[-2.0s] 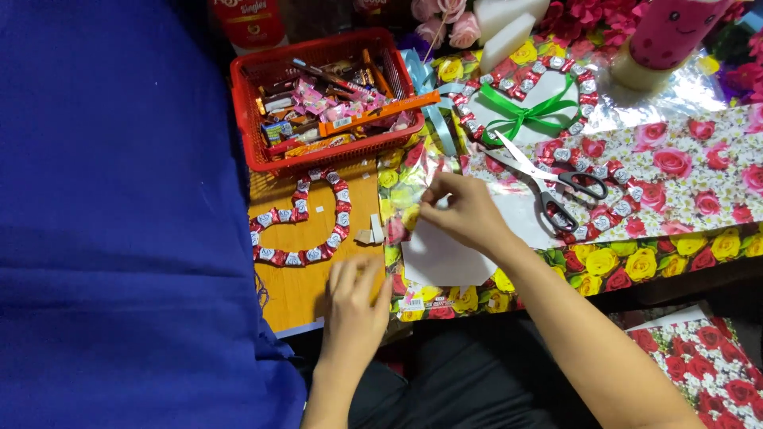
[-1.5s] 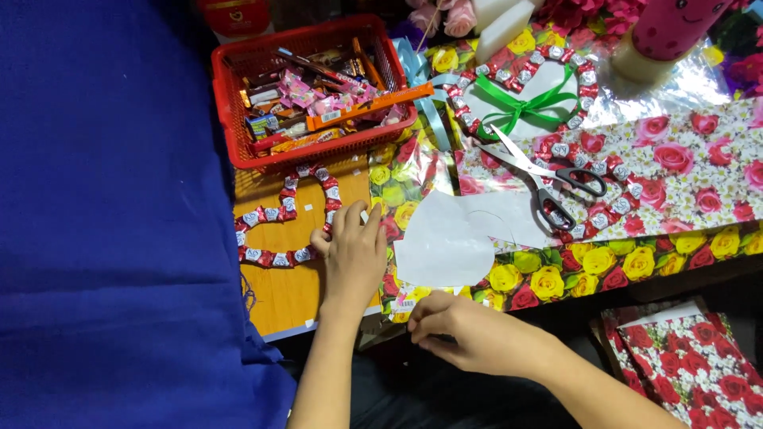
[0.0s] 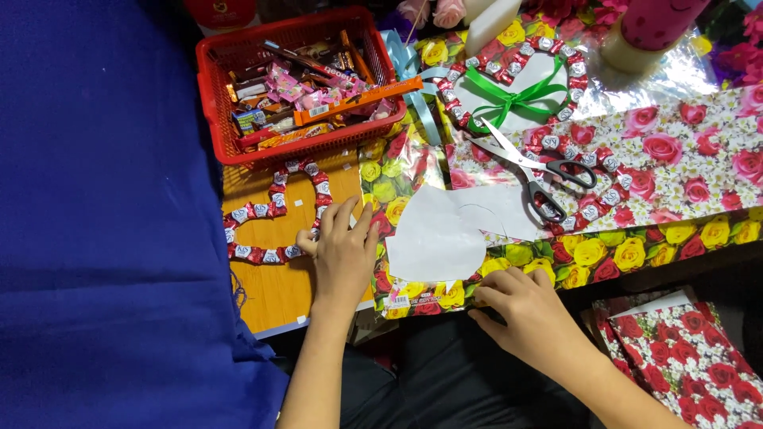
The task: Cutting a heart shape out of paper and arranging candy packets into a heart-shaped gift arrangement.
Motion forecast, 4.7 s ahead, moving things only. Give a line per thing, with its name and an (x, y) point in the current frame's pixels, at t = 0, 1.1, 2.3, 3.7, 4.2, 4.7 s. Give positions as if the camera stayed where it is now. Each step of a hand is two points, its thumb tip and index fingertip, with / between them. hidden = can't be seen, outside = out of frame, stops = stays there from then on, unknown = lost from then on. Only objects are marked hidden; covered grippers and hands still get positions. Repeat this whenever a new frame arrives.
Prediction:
left hand: (375, 226)/(371, 210) (373, 227)/(363, 202) (369, 234)/(361, 202) (365, 234)/(352, 227) stops
right hand: (473, 313)/(478, 304) (386, 224)/(368, 208) (374, 215)/(372, 209) (418, 159)/(413, 151) (408, 147)/(399, 146) (353, 188)/(330, 184)

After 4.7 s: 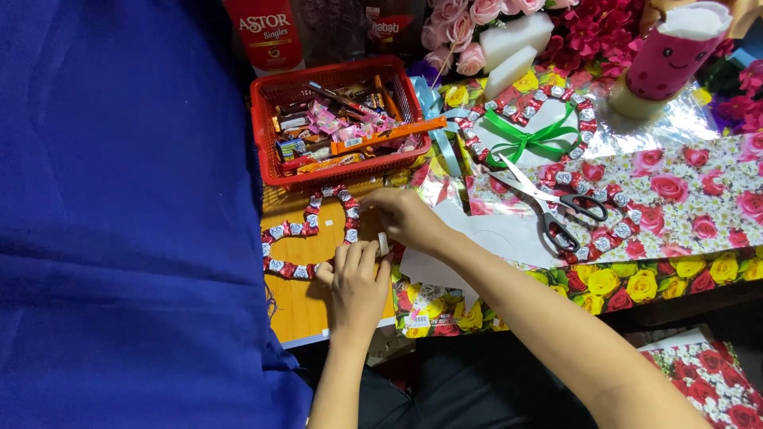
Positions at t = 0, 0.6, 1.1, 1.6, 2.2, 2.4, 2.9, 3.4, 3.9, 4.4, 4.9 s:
black-handled scissors: (544, 200) (544, 200) (544, 200) (544, 200) (537, 202) (538, 204) (570, 191) (482, 307) (477, 302) (476, 302) (464, 285)
strip of white tape: (381, 244) (377, 243) (402, 259) (406, 242) (402, 250) (395, 246) (408, 247) (437, 278) (426, 277) (421, 270) (427, 266)
left hand: (386, 258)/(379, 248) (387, 252)/(375, 241) (421, 280)/(409, 253) (423, 234)/(424, 231) (418, 251)/(418, 251) (408, 246)/(409, 241) (417, 249)/(420, 245) (447, 278)/(448, 284) (452, 281)/(452, 278) (446, 276)/(449, 271) (439, 278)/(440, 260)
right hand: (379, 212)/(358, 208) (398, 215)/(381, 201) (412, 253)/(404, 240) (533, 242)/(524, 218) (568, 244)/(572, 190) (562, 240)/(563, 187) (583, 228)/(601, 179) (489, 358)/(463, 299) (478, 344)/(456, 292) (472, 340)/(455, 290) (463, 329)/(457, 281)

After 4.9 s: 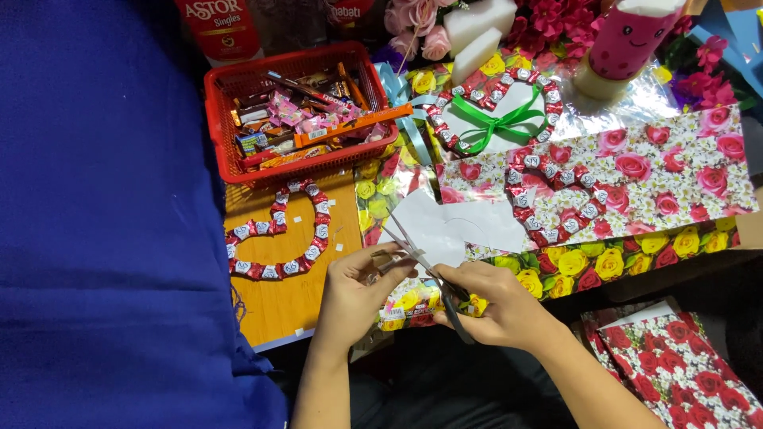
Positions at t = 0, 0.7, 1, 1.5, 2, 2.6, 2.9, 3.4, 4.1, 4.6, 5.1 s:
black-handled scissors: (434, 275) (423, 269) (424, 267) (430, 266) (514, 174) (523, 172) stops
strip of white tape: (397, 257) (386, 250) (387, 249) (374, 251) (382, 257) (407, 258) (404, 262) (352, 249) (365, 237) stops
left hand: (409, 269)/(410, 251) (401, 249)/(393, 237) (392, 254)/(384, 236) (384, 252)/(378, 237) (399, 256)/(394, 250) (422, 265)/(424, 253) (420, 268)/(423, 257) (360, 248)/(362, 240) (375, 241)/(368, 226) (428, 273)/(434, 263) (436, 272)/(435, 270)
right hand: (435, 319)/(428, 271) (427, 302)/(416, 259) (428, 300)/(418, 256) (434, 310)/(427, 259) (539, 204)/(542, 152) (431, 259)/(421, 246) (434, 257)/(421, 247) (495, 236)/(491, 233) (465, 283)/(443, 271) (483, 275)/(428, 266) (455, 277)/(436, 279)

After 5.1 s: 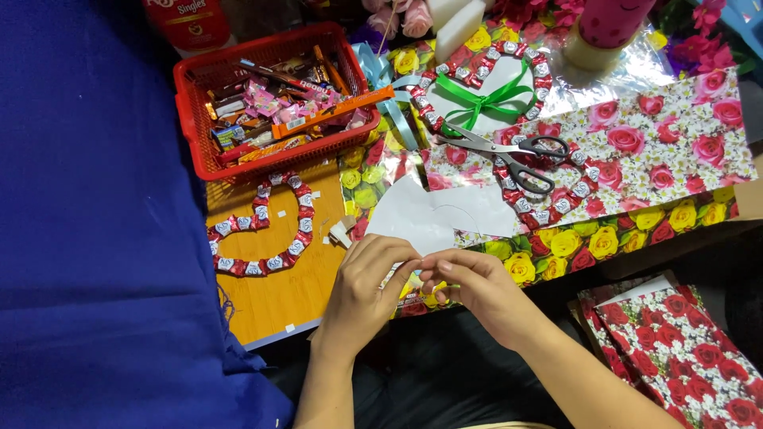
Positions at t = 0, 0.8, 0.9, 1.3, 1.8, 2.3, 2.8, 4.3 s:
white paper heart: (410, 218) (410, 218) (410, 218) (410, 218) (422, 234) (416, 221) (383, 222) (386, 230)
left hand: (417, 263)/(416, 261) (424, 276)/(389, 238) (393, 251)/(366, 230) (402, 253)/(366, 229) (402, 245)/(389, 234) (378, 264)/(385, 231) (417, 253)/(418, 233) (416, 257)/(415, 225)
right hand: (440, 266)/(421, 268) (452, 252)/(451, 254) (466, 240)/(461, 239) (498, 240)/(503, 231) (496, 233)/(491, 233) (467, 239)/(484, 221) (458, 241)/(453, 234) (443, 230)/(439, 225)

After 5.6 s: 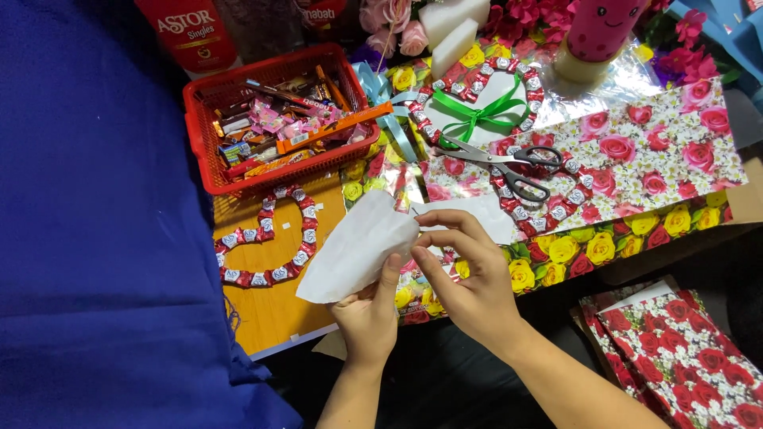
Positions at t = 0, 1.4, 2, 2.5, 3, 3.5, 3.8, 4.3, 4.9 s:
black-handled scissors: (503, 163) (503, 163) (503, 163) (500, 164) (505, 159) (509, 204) (445, 289) (430, 286) (433, 289)
white paper heart: (360, 247) (374, 243) (426, 274) stops
strip of white tape: (342, 239) (342, 239) (342, 239) (340, 245) (358, 246) (380, 262) (387, 266) stops
left hand: (397, 261)/(376, 241) (408, 262)/(358, 222) (325, 236)/(311, 217) (348, 246)/(341, 240) (369, 251)/(351, 240) (396, 269)/(388, 257) (403, 273)/(399, 265) (403, 275)/(395, 264) (404, 277)/(400, 256)
right hand: (418, 250)/(413, 246) (428, 253)/(424, 240) (452, 240)/(441, 221) (526, 187)/(522, 147) (530, 189)/(528, 137) (518, 232)/(516, 178) (458, 334)/(433, 279) (443, 325)/(422, 275) (439, 324)/(423, 278)

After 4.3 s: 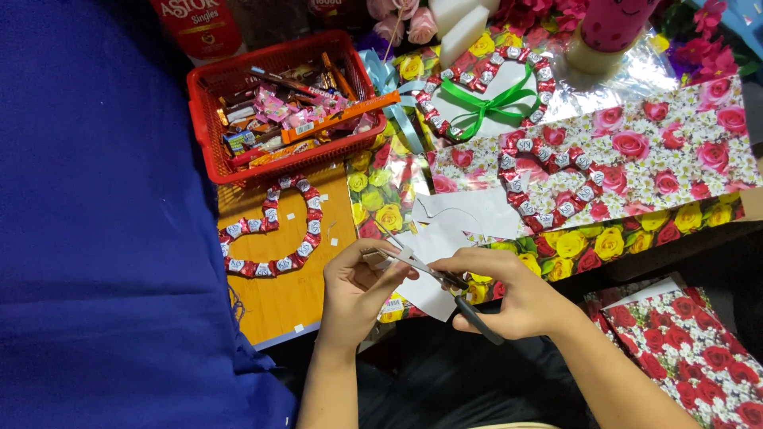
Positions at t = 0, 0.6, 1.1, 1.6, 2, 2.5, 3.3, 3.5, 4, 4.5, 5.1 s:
black-handled scissors: (441, 280) (444, 282) (472, 300) (464, 297) (464, 283) (473, 279) (475, 277) (476, 276) (474, 273) (472, 261) (472, 281)
strip of white tape: (391, 259) (394, 258) (414, 262) (413, 266) (413, 258) (418, 251) (421, 254) (423, 252) (420, 245) (363, 237) (363, 237)
left hand: (411, 268)/(403, 257) (412, 270)/(407, 249) (434, 270)/(428, 249) (433, 274)/(427, 256) (425, 264)/(423, 252) (429, 259)/(422, 243) (434, 259)/(434, 241) (433, 261)/(417, 228) (426, 259)/(422, 228) (363, 228)/(355, 211) (433, 277)/(441, 261)
right hand: (452, 320)/(430, 268) (447, 318)/(431, 271) (466, 329)/(457, 281) (463, 326)/(456, 280) (462, 318)/(451, 273) (463, 313)/(456, 267) (468, 312)/(462, 265) (468, 312)/(462, 265) (468, 309)/(461, 264) (489, 288)/(481, 247) (485, 296)/(473, 261)

